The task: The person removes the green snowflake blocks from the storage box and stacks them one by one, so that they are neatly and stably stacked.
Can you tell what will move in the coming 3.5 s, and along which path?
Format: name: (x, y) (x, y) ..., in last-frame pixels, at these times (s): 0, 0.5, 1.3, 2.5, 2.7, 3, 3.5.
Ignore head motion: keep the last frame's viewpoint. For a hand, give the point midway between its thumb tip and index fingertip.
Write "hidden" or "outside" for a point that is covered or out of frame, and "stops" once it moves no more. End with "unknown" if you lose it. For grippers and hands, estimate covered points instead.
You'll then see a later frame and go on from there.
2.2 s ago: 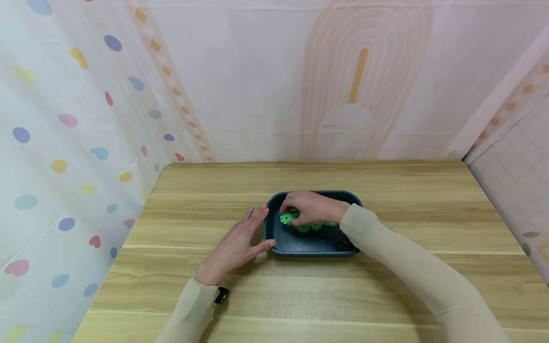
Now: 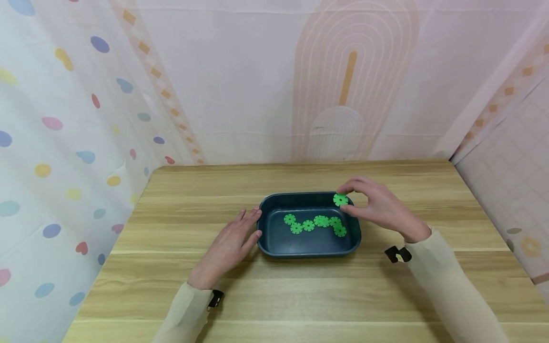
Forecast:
green snowflake block: (341, 200) (364, 200) (381, 208) (381, 217) stops
right hand: (326, 202) (348, 202) (367, 210) (367, 215) (367, 215) (367, 215) (369, 195)

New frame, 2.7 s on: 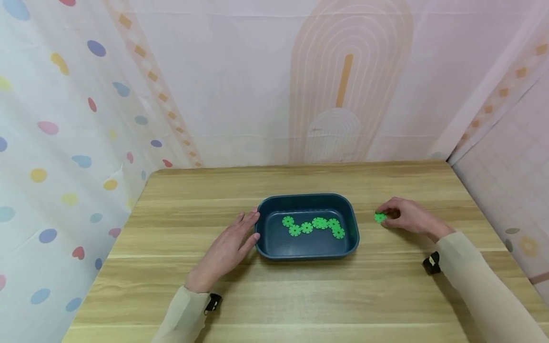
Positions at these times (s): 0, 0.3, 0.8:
right hand: (365, 217) (365, 217) (367, 197)

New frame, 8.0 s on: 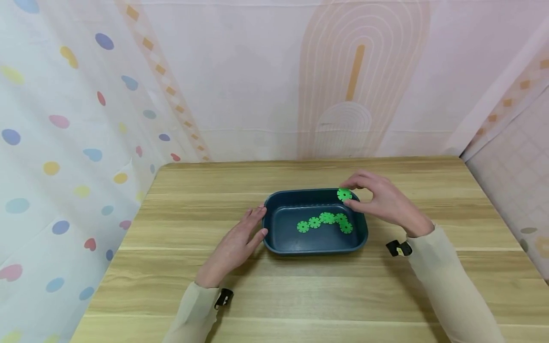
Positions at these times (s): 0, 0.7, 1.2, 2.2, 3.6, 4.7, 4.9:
green snowflake block: (344, 194) (364, 203) (376, 207) (390, 212) stops
right hand: (329, 197) (349, 205) (362, 208) (375, 212) (373, 215) (373, 214) (375, 210)

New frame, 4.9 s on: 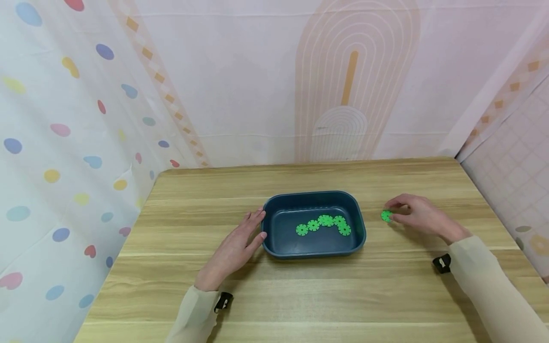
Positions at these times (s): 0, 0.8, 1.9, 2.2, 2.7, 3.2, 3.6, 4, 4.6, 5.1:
right hand: (373, 211) (360, 205) (308, 222) (301, 224) (292, 225) (289, 226) (288, 228) (288, 230) stops

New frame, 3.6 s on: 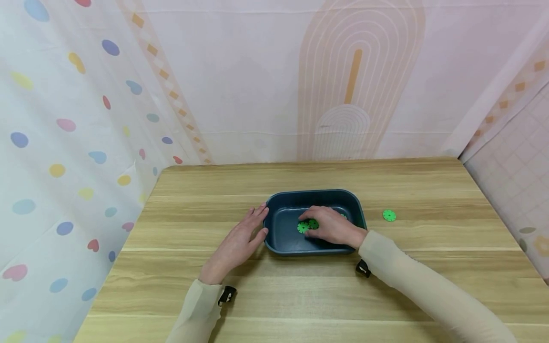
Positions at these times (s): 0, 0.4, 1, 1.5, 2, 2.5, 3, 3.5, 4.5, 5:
green snowflake block: (303, 228) (302, 228) (303, 229) (305, 231) (307, 224) (314, 219) (327, 214) (345, 209) (380, 203) (390, 205)
right hand: (289, 226) (289, 227) (289, 229) (290, 230) (293, 225) (301, 220) (312, 216) (330, 210) (364, 204) (375, 206)

